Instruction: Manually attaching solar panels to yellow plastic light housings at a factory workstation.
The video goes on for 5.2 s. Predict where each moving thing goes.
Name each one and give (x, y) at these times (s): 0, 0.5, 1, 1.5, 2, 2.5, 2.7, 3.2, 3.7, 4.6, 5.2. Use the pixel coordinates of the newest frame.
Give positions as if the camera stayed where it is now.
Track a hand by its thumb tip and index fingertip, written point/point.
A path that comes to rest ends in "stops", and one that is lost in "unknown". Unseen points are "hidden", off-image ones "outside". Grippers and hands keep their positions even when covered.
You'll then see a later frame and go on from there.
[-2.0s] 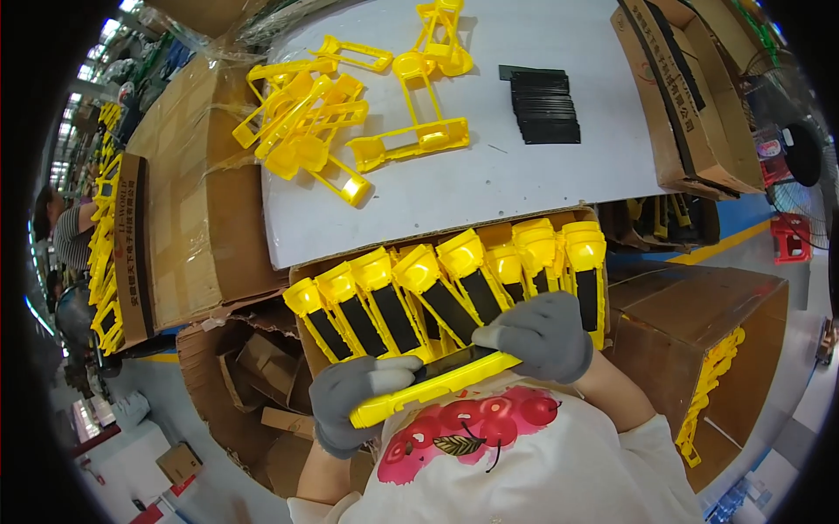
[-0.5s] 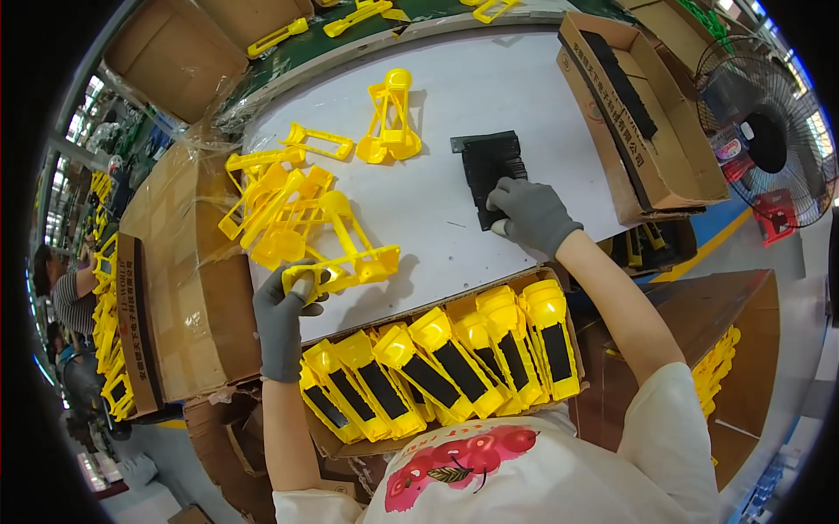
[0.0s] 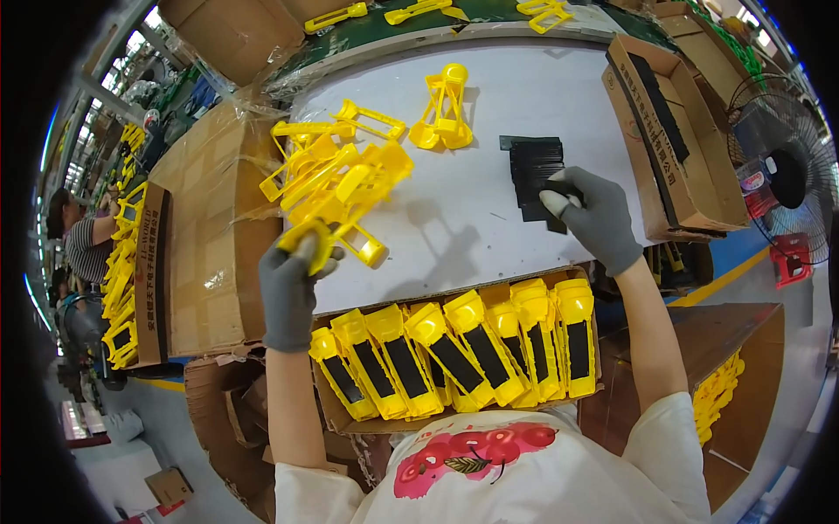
yellow plastic light housing: (341, 214) (448, 262) (483, 302) (481, 300) (485, 314) (478, 343) (470, 369) (334, 374) (353, 362) stops
yellow plastic light housing: (367, 181) (379, 191) (379, 191) (379, 191) (379, 191) (379, 191) (379, 191) (379, 191) (378, 179) (476, 305) (480, 346)
black rectangular solar panel: (557, 210) (514, 283) (499, 312) (503, 316) (498, 319) (485, 353) (438, 365) (342, 383) (352, 374) stops
black rectangular solar panel: hidden hidden hidden hidden hidden hidden hidden hidden (538, 217) (489, 314) (477, 357)
left hand: (313, 238)/(322, 222) (396, 282)/(407, 262) (434, 324)/(443, 302) (432, 323)/(441, 300) (441, 337)/(453, 312) (448, 359)/(454, 336) (447, 379)/(451, 358) (314, 368)/(302, 344) (353, 212)/(347, 196) (431, 326)/(438, 305) (446, 367)/(451, 345)
right hand: (546, 200)/(555, 190) (541, 278)/(539, 258) (520, 306)/(525, 291) (522, 314)/(523, 302) (518, 315)/(522, 304) (514, 336)/(525, 298) (507, 362)/(515, 346) (516, 350)/(519, 314) (557, 214)/(561, 197) (513, 312)/(518, 301) (510, 346)/(523, 301)

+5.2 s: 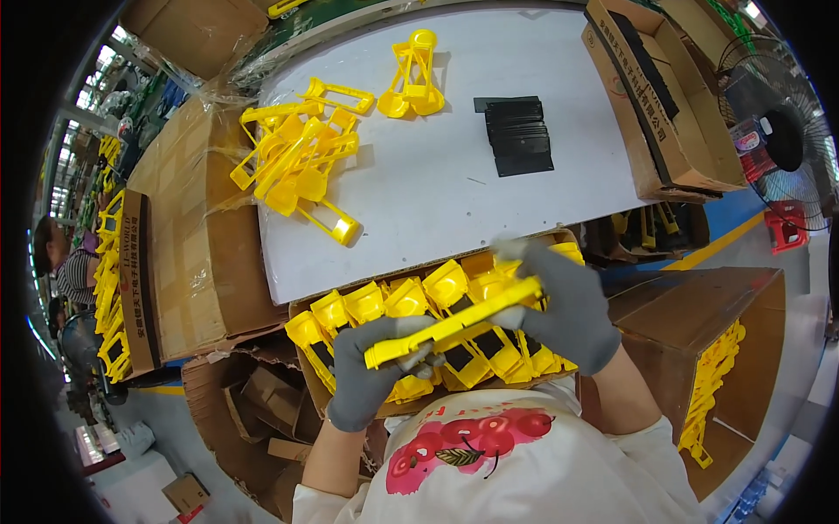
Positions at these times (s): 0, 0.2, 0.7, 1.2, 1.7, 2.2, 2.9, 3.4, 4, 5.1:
yellow plastic light housing: (454, 324) (448, 364) (447, 380) (365, 334) (374, 288) stops
yellow plastic light housing: hidden hidden hidden hidden (361, 155) (381, 181) (439, 264) (456, 287) (452, 352) (431, 336)
yellow plastic light housing: (325, 210) (325, 210) (325, 210) (325, 210) (325, 210) (325, 210) (325, 210) (325, 210) (325, 210) (345, 235)
black rectangular solar panel: (461, 333) (448, 335) (415, 340) (387, 343) (379, 328) stops
black rectangular solar panel: hidden hidden hidden hidden hidden (505, 173) (477, 284) (473, 290) (453, 362) (427, 345)
left hand: (427, 346)/(431, 321) (429, 373)/(432, 354) (428, 388)/(430, 375) (341, 314)/(332, 291) (328, 184)/(322, 183) (332, 219)/(342, 204) (405, 304)/(411, 274) (433, 318)/(437, 293) (420, 350)/(405, 308) (340, 199)/(336, 189)
right hand: (495, 319)/(504, 269) (493, 354)/(497, 339) (487, 373)/(496, 359) (493, 334)/(503, 296) (545, 200)/(549, 186) (514, 178)/(514, 162) (515, 275)/(507, 255) (492, 291)/(508, 262) (490, 378)/(505, 358) (521, 159)/(519, 142)

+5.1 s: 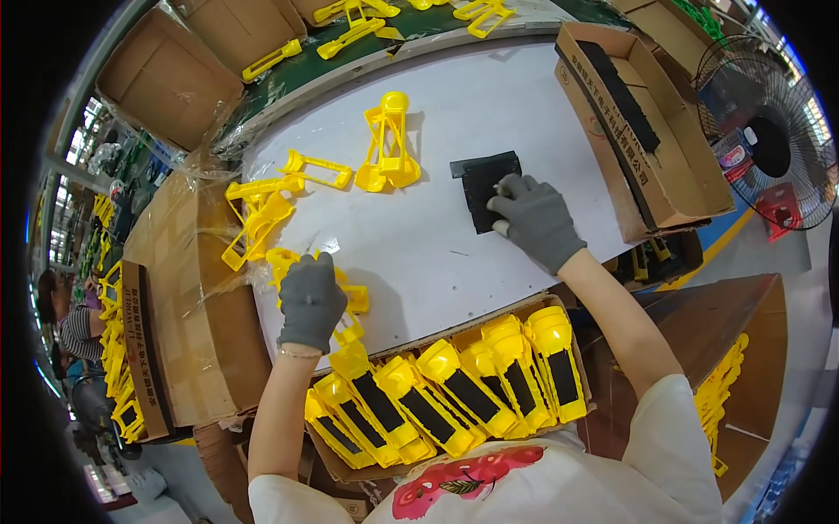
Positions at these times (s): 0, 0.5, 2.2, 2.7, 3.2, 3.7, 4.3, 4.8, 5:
yellow plastic light housing: (302, 271) (348, 286) (462, 403) stops
yellow plastic light housing: (337, 296) (307, 316) (307, 316) (324, 295) (307, 244) (346, 294) (414, 354) (441, 364) (441, 358)
yellow plastic light housing: hidden (333, 303) (333, 303) (333, 303) (348, 250) (406, 281) stops
yellow plastic light housing: (337, 318) (297, 322) stops
black rectangular solar panel: (493, 223) (509, 257) (468, 416) stops
black rectangular solar panel: hidden hidden hidden hidden hidden (490, 223) (457, 347) (459, 354) (452, 357)
left hand: (329, 280)/(324, 270) (318, 321)/(322, 298) (443, 385)/(423, 335) (289, 288)/(291, 275) (276, 275)/(284, 258) (308, 319)/(307, 297) (391, 372)/(399, 346) (414, 381)/(422, 358) (409, 376)/(414, 354)
right hand: (501, 222)/(498, 204) (506, 253)/(505, 235) (503, 440)/(521, 420) (501, 299)/(508, 291) (509, 229)/(517, 223) (494, 231)/(495, 213) (482, 345)/(482, 326) (475, 355)/(486, 338) (474, 355)/(487, 337)

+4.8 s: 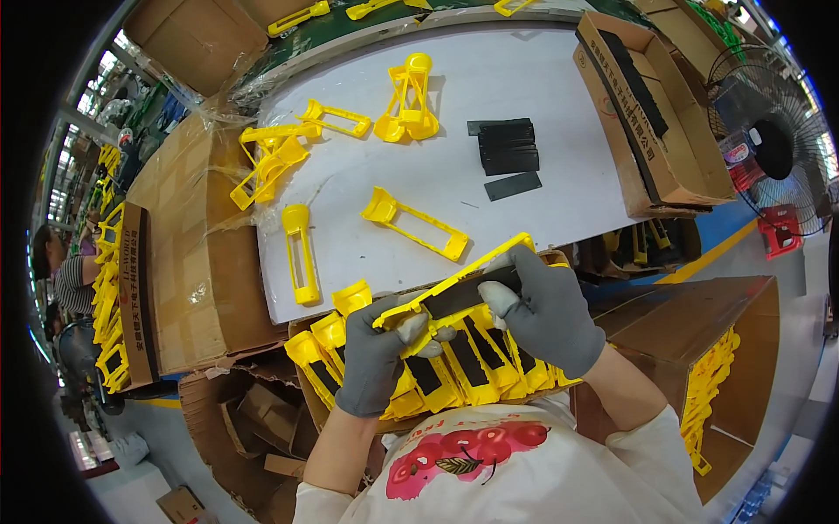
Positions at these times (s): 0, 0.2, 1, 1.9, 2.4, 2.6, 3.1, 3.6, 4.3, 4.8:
yellow plastic light housing: (452, 291) (452, 285) (452, 278) (461, 304) (461, 344) (461, 380) (455, 373) stops
yellow plastic light housing: (416, 225) (416, 225) (416, 225) (416, 225) (416, 225) (416, 225) (416, 225) (418, 221) (466, 283) (472, 302)
black rectangular solar panel: (467, 293) (459, 295) (491, 300) (471, 311) (464, 355) (461, 362) (454, 377) stops
black rectangular solar panel: (513, 186) (513, 186) (513, 186) (513, 186) (513, 186) (513, 186) (513, 186) (503, 195) (490, 295) (493, 312)
left hand: (419, 319)/(428, 298) (413, 314)/(420, 294) (419, 310)/(427, 288) (434, 331)/(439, 308) (439, 358)/(442, 339) (446, 382)/(446, 366) (387, 242)/(368, 207) (384, 221)/(380, 209) (425, 318)/(432, 292) (429, 335)/(434, 309)
right hand: (484, 292)/(496, 277) (484, 289)/(497, 275) (515, 293)/(513, 287) (489, 302)/(503, 291) (508, 337)/(512, 317) (500, 387)/(517, 371) (539, 273)/(543, 264) (506, 204)/(501, 189) (518, 290)/(511, 276) (515, 302)/(522, 288)

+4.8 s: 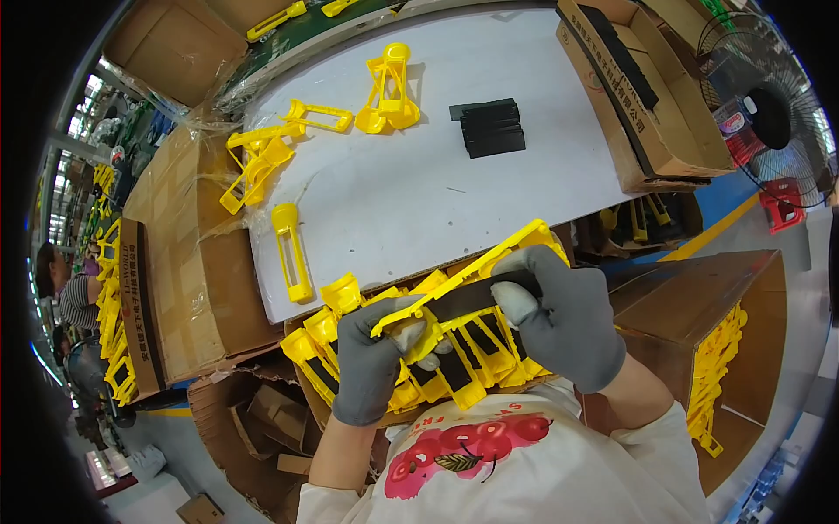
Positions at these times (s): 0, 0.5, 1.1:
yellow plastic light housing: (459, 288) (448, 288) (461, 321)
black rectangular solar panel: (475, 297) (470, 297) (472, 330)
left hand: (417, 325)/(421, 298) (420, 324)/(410, 301) (433, 341)/(435, 319)
right hand: (500, 286)/(507, 271) (490, 293)/(503, 249) (505, 313)/(514, 294)

